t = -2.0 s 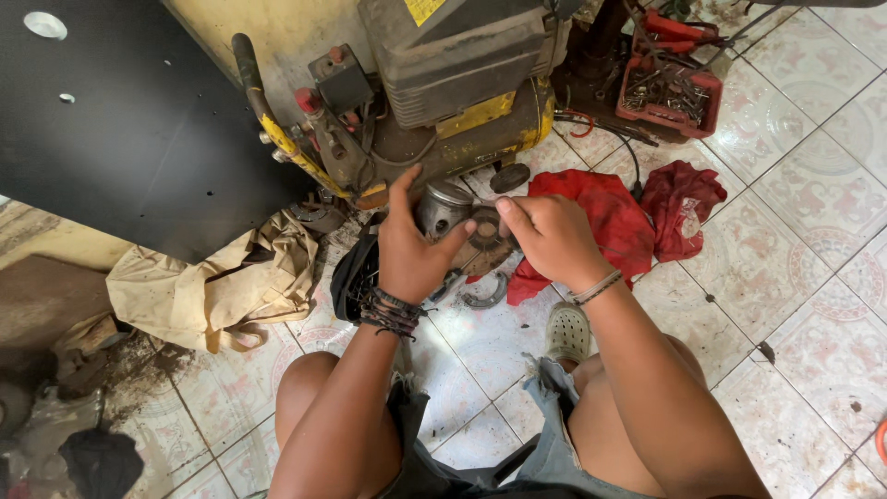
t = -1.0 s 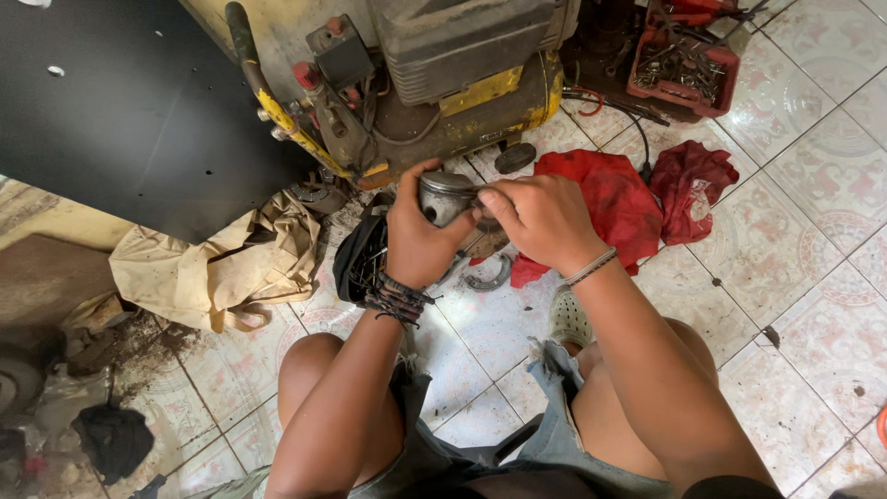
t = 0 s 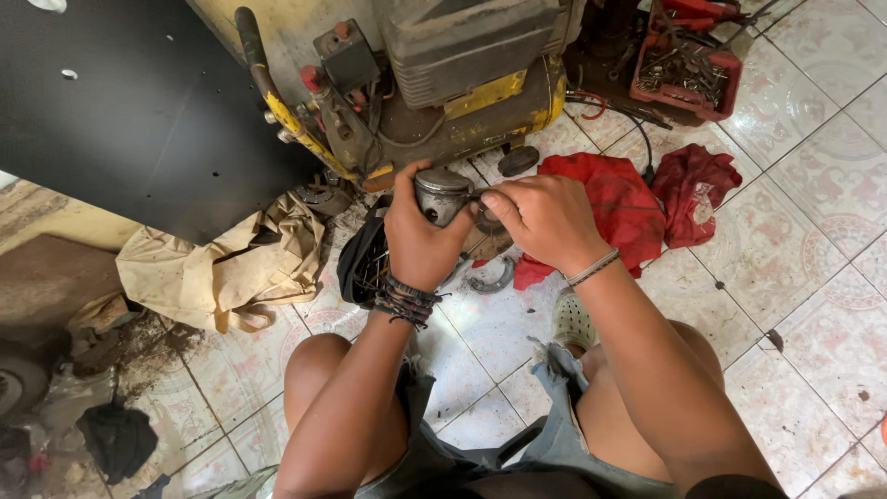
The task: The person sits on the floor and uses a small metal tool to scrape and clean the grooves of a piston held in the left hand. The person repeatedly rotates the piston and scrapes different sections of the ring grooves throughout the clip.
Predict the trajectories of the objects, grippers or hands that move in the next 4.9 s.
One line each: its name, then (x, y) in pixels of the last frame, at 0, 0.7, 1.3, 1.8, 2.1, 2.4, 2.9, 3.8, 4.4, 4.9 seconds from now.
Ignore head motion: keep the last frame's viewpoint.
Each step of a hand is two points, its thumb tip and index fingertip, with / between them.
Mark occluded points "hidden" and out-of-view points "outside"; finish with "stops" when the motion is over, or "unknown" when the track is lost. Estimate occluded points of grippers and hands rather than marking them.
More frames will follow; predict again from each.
grey metal piston: (442, 197) (433, 193) (439, 195) (445, 194) (445, 195) (452, 196) (461, 201) (447, 195) (449, 195) (459, 198)
thin metal scraping blade: (546, 200) (557, 196) (551, 195) (559, 193) (561, 196) (561, 195) (556, 198) (565, 193) (561, 197) (554, 196)
left hand: (472, 203)/(428, 161) (466, 198)/(421, 154) (473, 199)/(428, 157) (476, 199)/(434, 156) (477, 200)/(436, 157) (484, 202)/(444, 160) (492, 207)/(453, 164) (478, 203)/(435, 156) (478, 200)/(432, 155) (494, 205)/(446, 159)
right hand: (490, 195)/(494, 207) (492, 193)/(513, 212) (482, 193)/(507, 215) (494, 194)/(517, 211) (498, 191)/(517, 214) (498, 192)/(522, 218) (486, 192)/(511, 215) (509, 188)/(537, 223) (502, 195)/(529, 222) (497, 194)/(524, 221)

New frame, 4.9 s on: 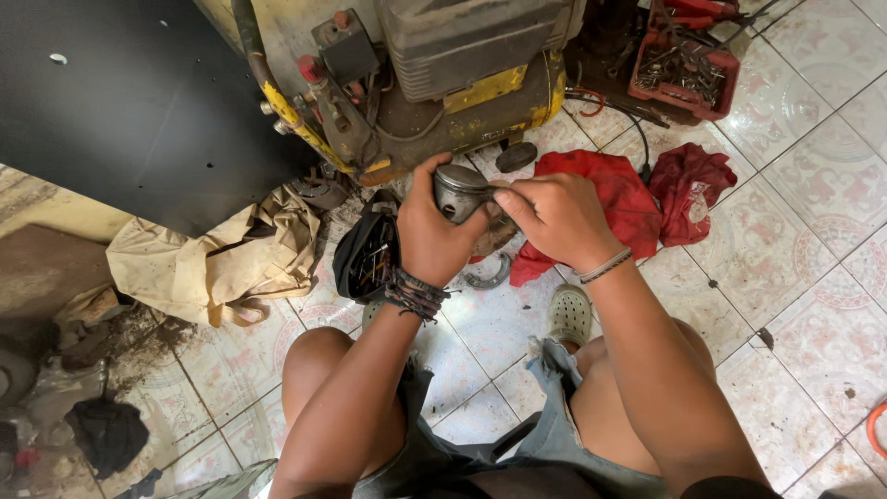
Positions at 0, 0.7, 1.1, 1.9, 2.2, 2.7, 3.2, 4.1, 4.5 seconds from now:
grey metal piston: (459, 194) (448, 184) (431, 186) (442, 189) (448, 189) (461, 198) (449, 192) (446, 190) (454, 193)
thin metal scraping blade: (554, 194) (559, 190) (576, 186) (562, 192) (559, 195) (556, 195) (559, 194) (562, 192) (554, 195)
left hand: (494, 202)/(447, 154) (478, 191)/(427, 146) (464, 187)/(418, 152) (475, 196)/(436, 153) (485, 200)/(442, 154) (496, 207)/(454, 159) (480, 197)/(438, 153) (480, 197)/(436, 149) (486, 202)/(443, 154)
right hand: (498, 191)/(524, 219) (497, 194)/(520, 220) (519, 184)/(544, 207) (501, 186)/(532, 217) (500, 186)/(529, 215) (489, 189)/(513, 213) (502, 187)/(527, 213) (503, 187)/(533, 214) (490, 190)/(519, 218)

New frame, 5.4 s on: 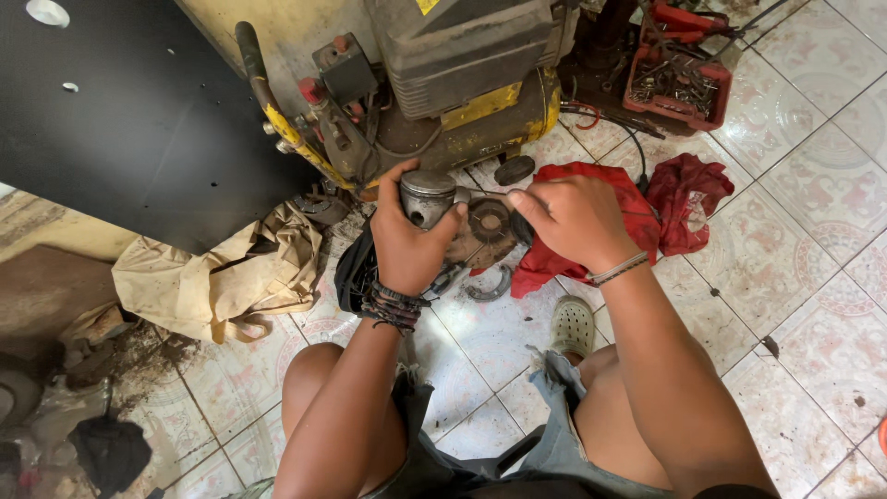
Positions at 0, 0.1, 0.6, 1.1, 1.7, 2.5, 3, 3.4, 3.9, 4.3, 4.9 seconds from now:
grey metal piston: (427, 198) (427, 198) (446, 202) (440, 197) (452, 203) (442, 201) (443, 203) (454, 206) (447, 204) (453, 208) (441, 203)
thin metal scraping blade: (565, 201) (564, 201) (544, 207) (551, 207) (558, 210) (548, 206) (545, 205) (545, 207) (553, 209) stops
left hand: (461, 201)/(414, 159) (460, 202)/(414, 161) (473, 209)/(426, 160) (459, 197)/(416, 151) (484, 208)/(441, 172) (474, 204)/(429, 169) (479, 207)/(432, 169) (488, 210)/(444, 172) (481, 206)/(437, 167) (485, 212)/(440, 173) (475, 205)/(430, 169)
right hand: (516, 194)/(548, 224) (513, 190)/(542, 224) (487, 200)/(517, 234) (496, 208)/(523, 242) (501, 200)/(520, 234) (490, 198)/(507, 230) (488, 198)/(492, 214) (482, 202)/(492, 216) (496, 197)/(506, 216) (487, 201)/(496, 211) (491, 201)/(501, 203)

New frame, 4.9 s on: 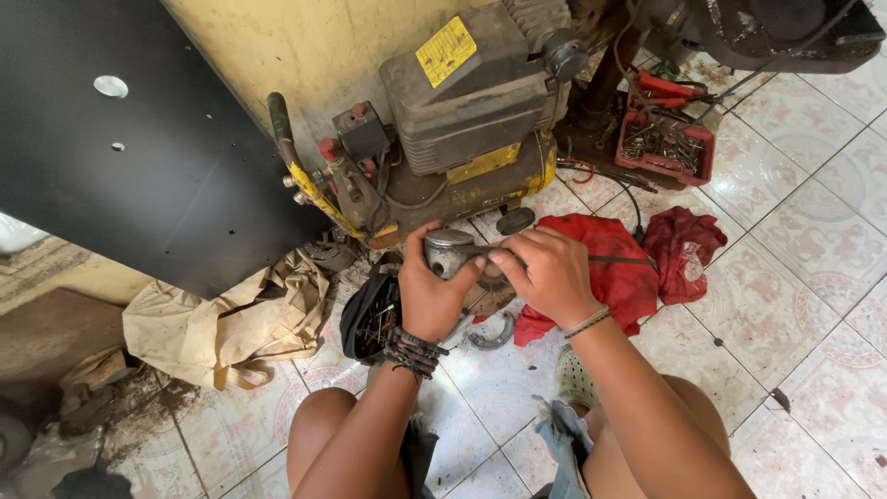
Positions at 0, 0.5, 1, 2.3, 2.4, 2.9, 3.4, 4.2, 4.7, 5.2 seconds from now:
left hand: (480, 256)/(437, 222) (495, 261)/(449, 226) (481, 261)/(436, 227) (470, 252)/(426, 218) (476, 255)/(429, 217) (476, 257)/(433, 217) (490, 264)/(446, 218) (471, 249)/(422, 211) (473, 257)/(426, 203) (475, 258)/(427, 202)
right hand: (495, 253)/(504, 255) (489, 255)/(497, 249) (492, 255)/(499, 246) (504, 246)/(502, 259) (500, 249)/(499, 263) (504, 248)/(518, 269) (492, 251)/(508, 275) (513, 253)/(526, 266) (503, 250)/(515, 271) (498, 250)/(508, 271)

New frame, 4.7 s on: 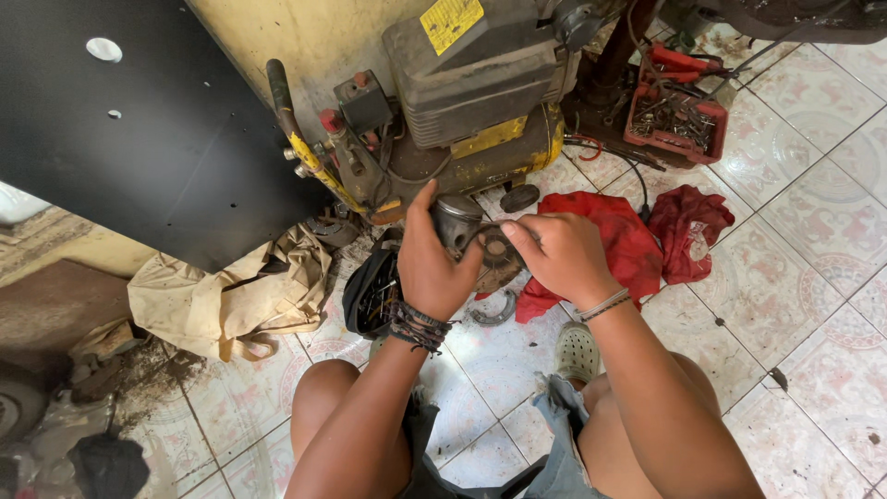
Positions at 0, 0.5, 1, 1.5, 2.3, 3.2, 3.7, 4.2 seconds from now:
left hand: (476, 231)/(430, 175) (478, 233)/(431, 175) (466, 217)/(417, 178) (475, 232)/(436, 179) (484, 240)/(457, 194) (485, 237)/(456, 193) (496, 244)/(461, 200) (481, 230)/(443, 188)
right hand: (507, 224)/(519, 247) (502, 224)/(512, 247) (507, 221)/(517, 247) (515, 221)/(537, 253) (512, 225)/(517, 244) (510, 226)/(519, 249) (497, 233)/(507, 250) (511, 231)/(522, 249)

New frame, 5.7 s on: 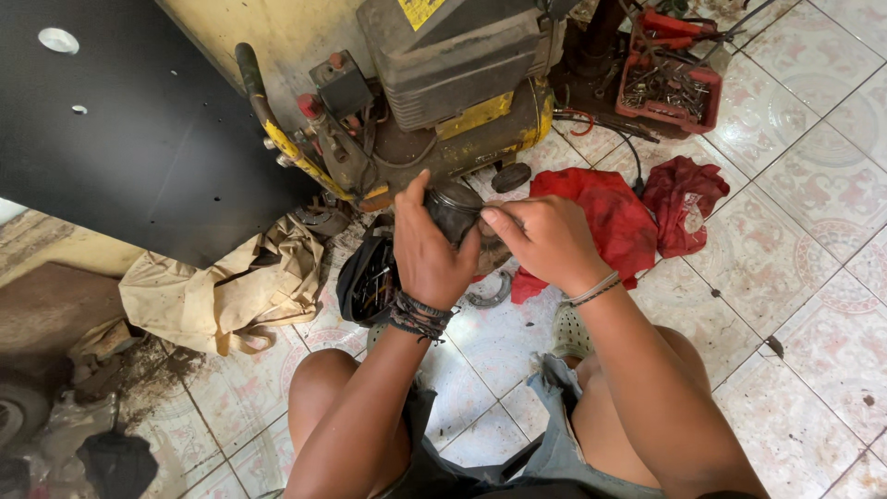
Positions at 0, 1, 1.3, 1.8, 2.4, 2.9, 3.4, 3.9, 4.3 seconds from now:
grey metal piston: (452, 211) (431, 210) (436, 212) (435, 211) (442, 215) (436, 212) (446, 214) (438, 213) (454, 217)
left hand: (478, 218)/(424, 168) (450, 197)/(404, 163) (457, 208)/(427, 178) (454, 209)/(430, 182) (460, 213)/(435, 184) (451, 209)/(431, 182) (453, 212)/(442, 182) (454, 216)/(440, 182) (468, 220)/(452, 184)
right hand: (486, 211)/(504, 238) (493, 198)/(499, 220) (487, 201)/(495, 215) (483, 201)/(491, 212) (481, 205)/(488, 205) (482, 206)/(486, 204) (483, 206)/(484, 206) (490, 206)/(492, 202) (486, 207)/(487, 207)

